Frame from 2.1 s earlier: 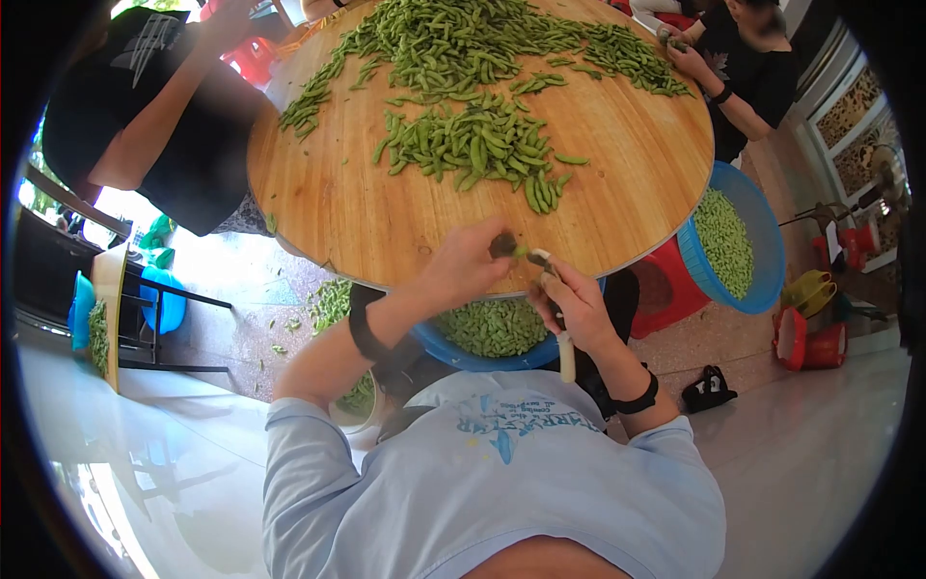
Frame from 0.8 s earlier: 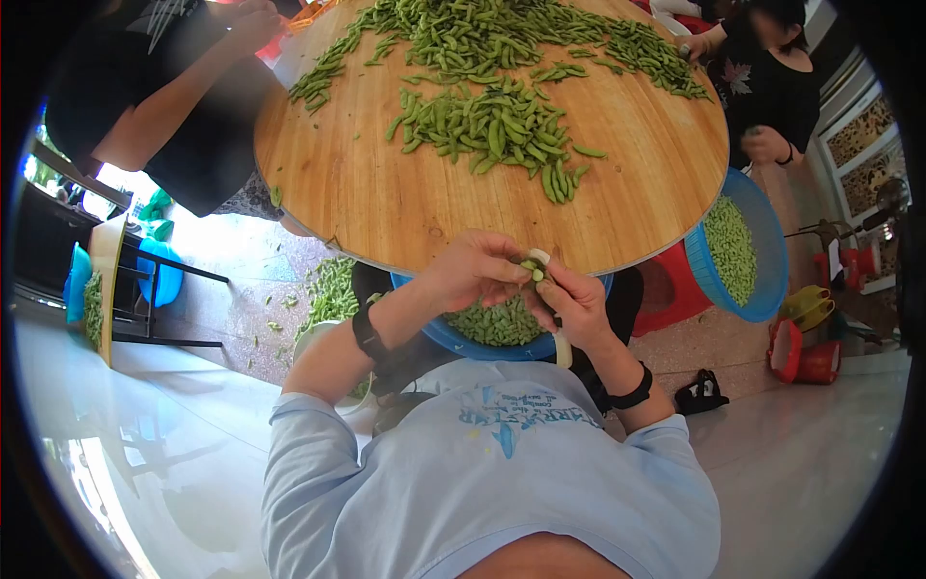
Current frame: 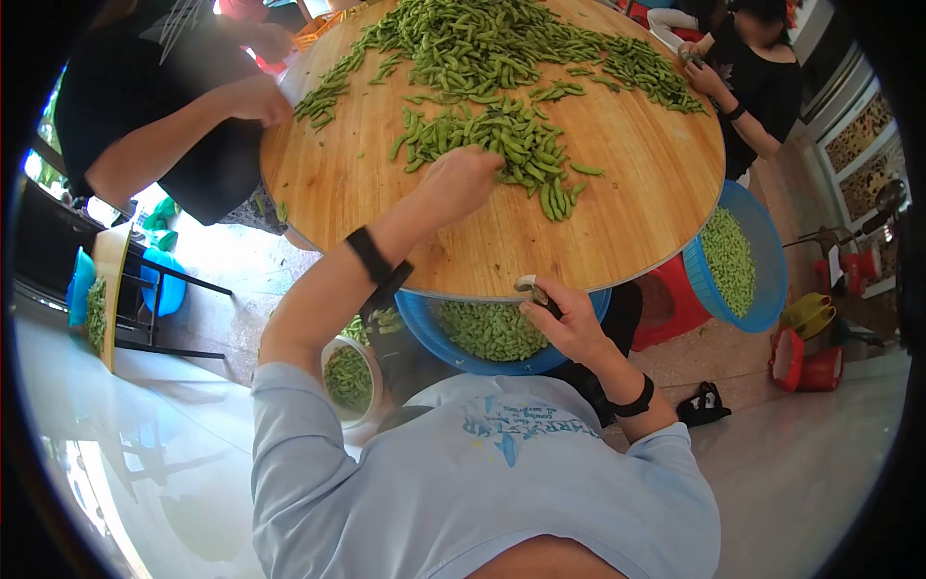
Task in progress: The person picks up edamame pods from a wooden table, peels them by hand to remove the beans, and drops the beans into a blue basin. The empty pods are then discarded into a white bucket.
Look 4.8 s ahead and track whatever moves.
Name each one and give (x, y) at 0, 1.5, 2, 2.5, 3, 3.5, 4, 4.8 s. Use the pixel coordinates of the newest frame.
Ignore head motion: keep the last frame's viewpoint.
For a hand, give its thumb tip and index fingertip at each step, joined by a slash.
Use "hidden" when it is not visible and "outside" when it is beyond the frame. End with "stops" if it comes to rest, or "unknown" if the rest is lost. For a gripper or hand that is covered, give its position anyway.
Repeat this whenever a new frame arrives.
small knife with cream handle: (541, 297) (573, 318) (563, 326) (554, 327) (557, 336) (547, 327) (545, 296) (527, 320)
green edamame pod: hidden (537, 245) (541, 260) (532, 261) (530, 266) (528, 264) (527, 288) (519, 322)
left hand: (489, 175)/(490, 166) (528, 258)/(518, 242) (526, 269)/(535, 265) (516, 270)/(520, 267) (514, 281)/(513, 265) (510, 267)/(516, 280) (516, 301)/(514, 299) (518, 327)/(526, 321)
right hand: (525, 311)/(523, 287) (571, 268)/(555, 261) (563, 273)/(540, 255) (549, 275)/(526, 258) (550, 272)/(531, 264) (545, 279)/(525, 265) (532, 295)/(537, 264) (531, 329)/(529, 315)

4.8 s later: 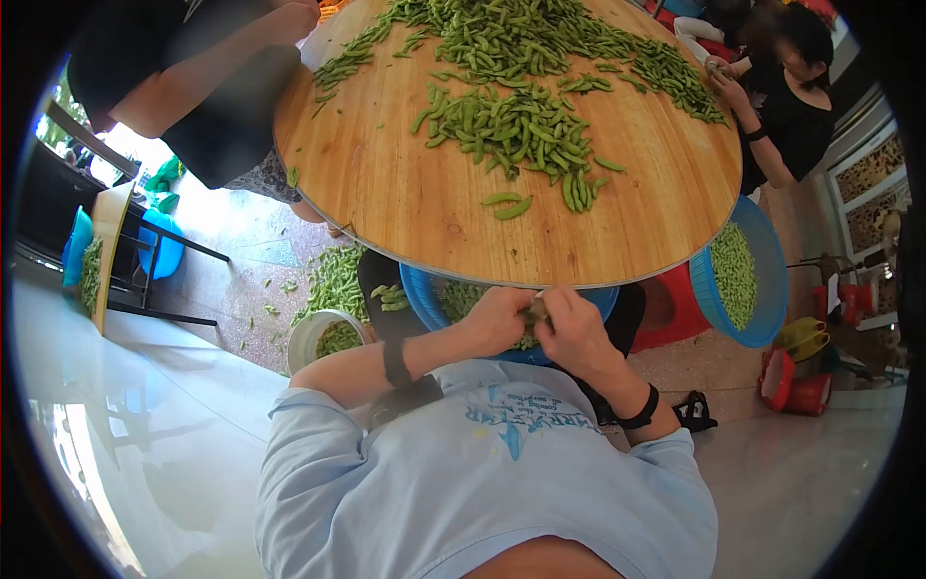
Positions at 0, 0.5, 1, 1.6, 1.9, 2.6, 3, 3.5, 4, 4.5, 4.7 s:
small knife with cream handle: (543, 310) (553, 312) (562, 318) (566, 325) (565, 323) (568, 324) (576, 280) (560, 299) (564, 307) (563, 305) (571, 293)
green edamame pod: (502, 198) (502, 198) (506, 195) (544, 253) (546, 254) (552, 253) (553, 267) (539, 301) (537, 309) hidden hidden
left hand: (531, 316)/(539, 311) (457, 305)/(463, 288) (490, 203)/(490, 195) (526, 260)/(538, 255) (526, 260)/(539, 251) (533, 269)/(536, 256) (537, 284)/(541, 275) (524, 306)/(526, 308) (525, 317)/(532, 302) (410, 273)/(430, 257) (491, 216)/(521, 206)
right hand: (545, 319)/(546, 304) (544, 312)/(549, 299) (547, 292)/(538, 272) (567, 275)/(545, 246) (564, 273)/(545, 254) (569, 273)/(550, 261) (554, 278)/(567, 249) (552, 302)/(558, 284) (555, 311)/(563, 300) (545, 308)/(552, 293) (548, 296)/(555, 284)

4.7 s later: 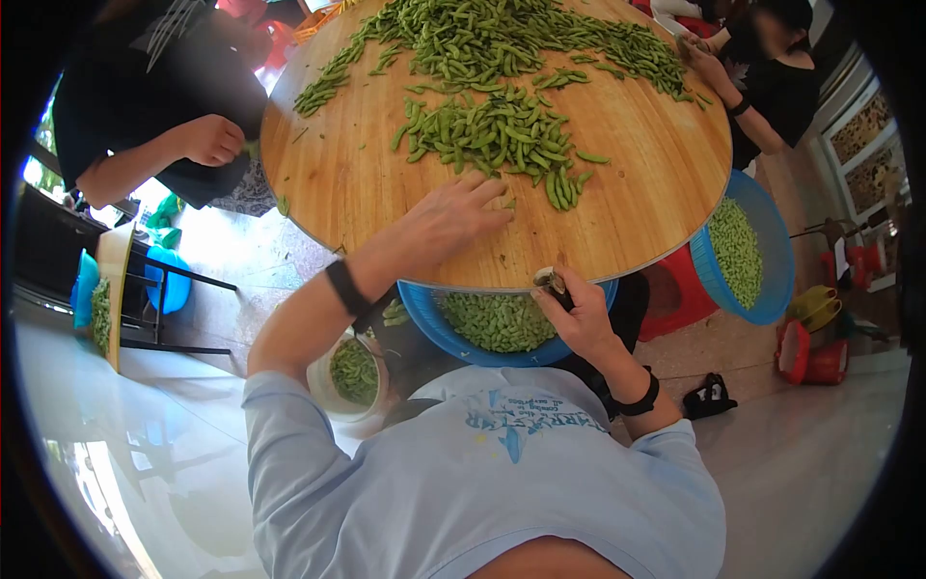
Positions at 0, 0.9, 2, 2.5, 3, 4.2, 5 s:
small knife with cream handle: (560, 292) (569, 329) (570, 346) (567, 337) (560, 323) (536, 319) (548, 319)
green edamame pod: (506, 206) (542, 260) (545, 287) (542, 263) (540, 254) (528, 318) hidden
left hand: (473, 225)/(501, 211) (529, 269)/(535, 268) (526, 279)/(533, 280) (525, 282)/(529, 266) (524, 263)/(525, 270) (525, 317)/(532, 308) (426, 315)/(424, 304)
right hand: (537, 298)/(543, 285) (562, 286)/(536, 258) (570, 296)/(539, 280) (560, 275)/(542, 265) (553, 276)/(541, 264) (538, 323)/(537, 310) (537, 324)/(540, 310)

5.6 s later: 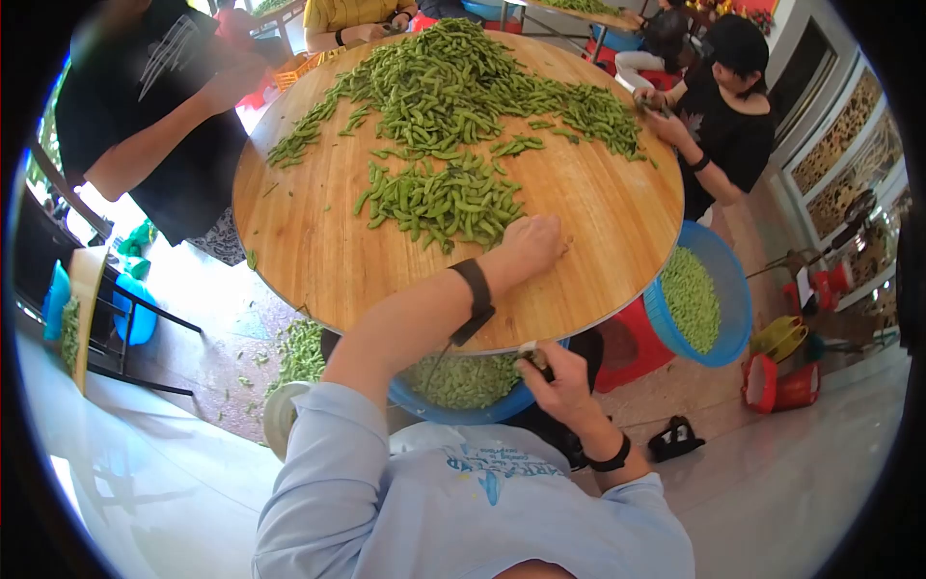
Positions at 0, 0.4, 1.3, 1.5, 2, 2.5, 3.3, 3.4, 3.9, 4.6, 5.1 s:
small knife with cream handle: (541, 363) (532, 376) (508, 386) (513, 390) (509, 391) (511, 352) (501, 380) (506, 379) (504, 397) (490, 378) (504, 365)
green edamame pod: hidden (489, 263) (485, 326) (487, 332) (485, 326) (487, 333) (476, 346) (465, 345) (470, 344) (469, 357) hidden
handful of edamame pods: (544, 239) (473, 271) (453, 289) stops
left hand: (555, 242)/(548, 234) (475, 274)/(474, 256) (470, 340)/(470, 329) (465, 339)/(466, 329) (471, 336)/(476, 325) (473, 355)/(478, 340) (467, 353)/(473, 337) (459, 347)/(465, 331) (459, 349)/(466, 346) (459, 355)/(465, 353) (437, 372)/(438, 365)
right hand: (521, 365)/(527, 354) (525, 341)/(510, 318) (499, 346)/(480, 319) (505, 345)/(479, 327) (505, 341)/(485, 325) (489, 342)/(499, 314) (478, 361)/(475, 357) (480, 360)/(474, 347) (490, 359)/(467, 337) (481, 371)/(468, 344) (488, 369)/(487, 349)

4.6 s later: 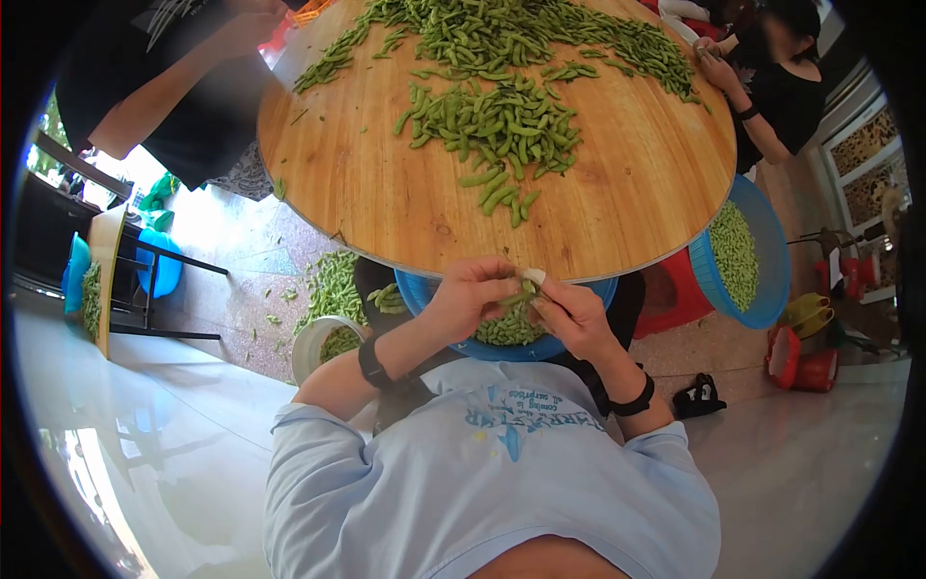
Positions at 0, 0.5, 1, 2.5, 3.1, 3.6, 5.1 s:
small knife with cream handle: (547, 313) (562, 299) (562, 317) (555, 331) (568, 341) (561, 336) (546, 302)
green edamame pod: (496, 198) (496, 198) hidden (534, 259) (539, 275) (535, 259) (529, 303)
left hand: (516, 286)/(522, 284) (490, 304)/(491, 297) (491, 211)/(490, 198) (514, 267)/(521, 257) (513, 263)/(531, 264) (519, 282)/(522, 262) (513, 321)/(521, 313)
right hand: (538, 305)/(525, 273) (544, 303)/(545, 281) (545, 298)/(533, 270) (549, 284)/(527, 251) (562, 286)/(537, 272) (554, 277)/(537, 268) (545, 309)/(544, 291)

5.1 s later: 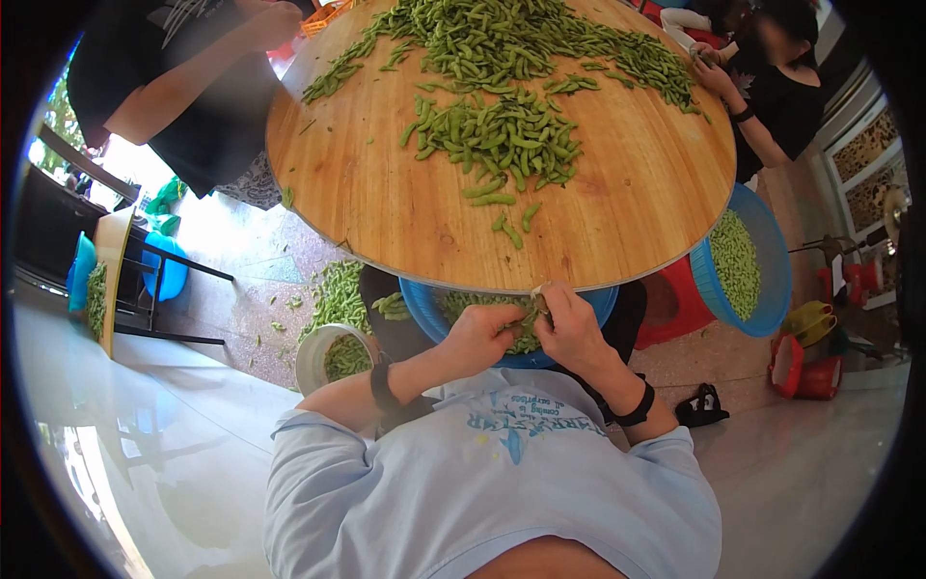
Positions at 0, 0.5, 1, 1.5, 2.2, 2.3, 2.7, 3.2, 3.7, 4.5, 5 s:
small knife with cream handle: (546, 310) (559, 303) (532, 317) (563, 325) (566, 337) (567, 337) (565, 336) (572, 346) (565, 338) (565, 295) (561, 308)
green edamame pod: (493, 200) (493, 200) (493, 200) (516, 204) (543, 263) (543, 265) (545, 270) (543, 284) (539, 266) (546, 301) (542, 310)
left hand: (514, 329)/(522, 321) (515, 325)/(524, 306) (465, 252)/(465, 248) (502, 223)/(502, 216) (523, 274)/(537, 269) (524, 274)/(537, 268) (525, 276)/(537, 264) (519, 275)/(532, 282) (529, 285)/(532, 265) (531, 316)/(529, 315) (519, 321)/(529, 311)
right hand: (545, 317)/(544, 299) (559, 307)/(561, 291) (521, 319)/(526, 305) (557, 287)/(539, 259) (558, 286)/(533, 257) (559, 290)/(536, 259) (558, 292)/(534, 264) (565, 297)/(543, 285) (556, 282)/(537, 265) (555, 299)/(559, 283) (558, 314)/(562, 299)

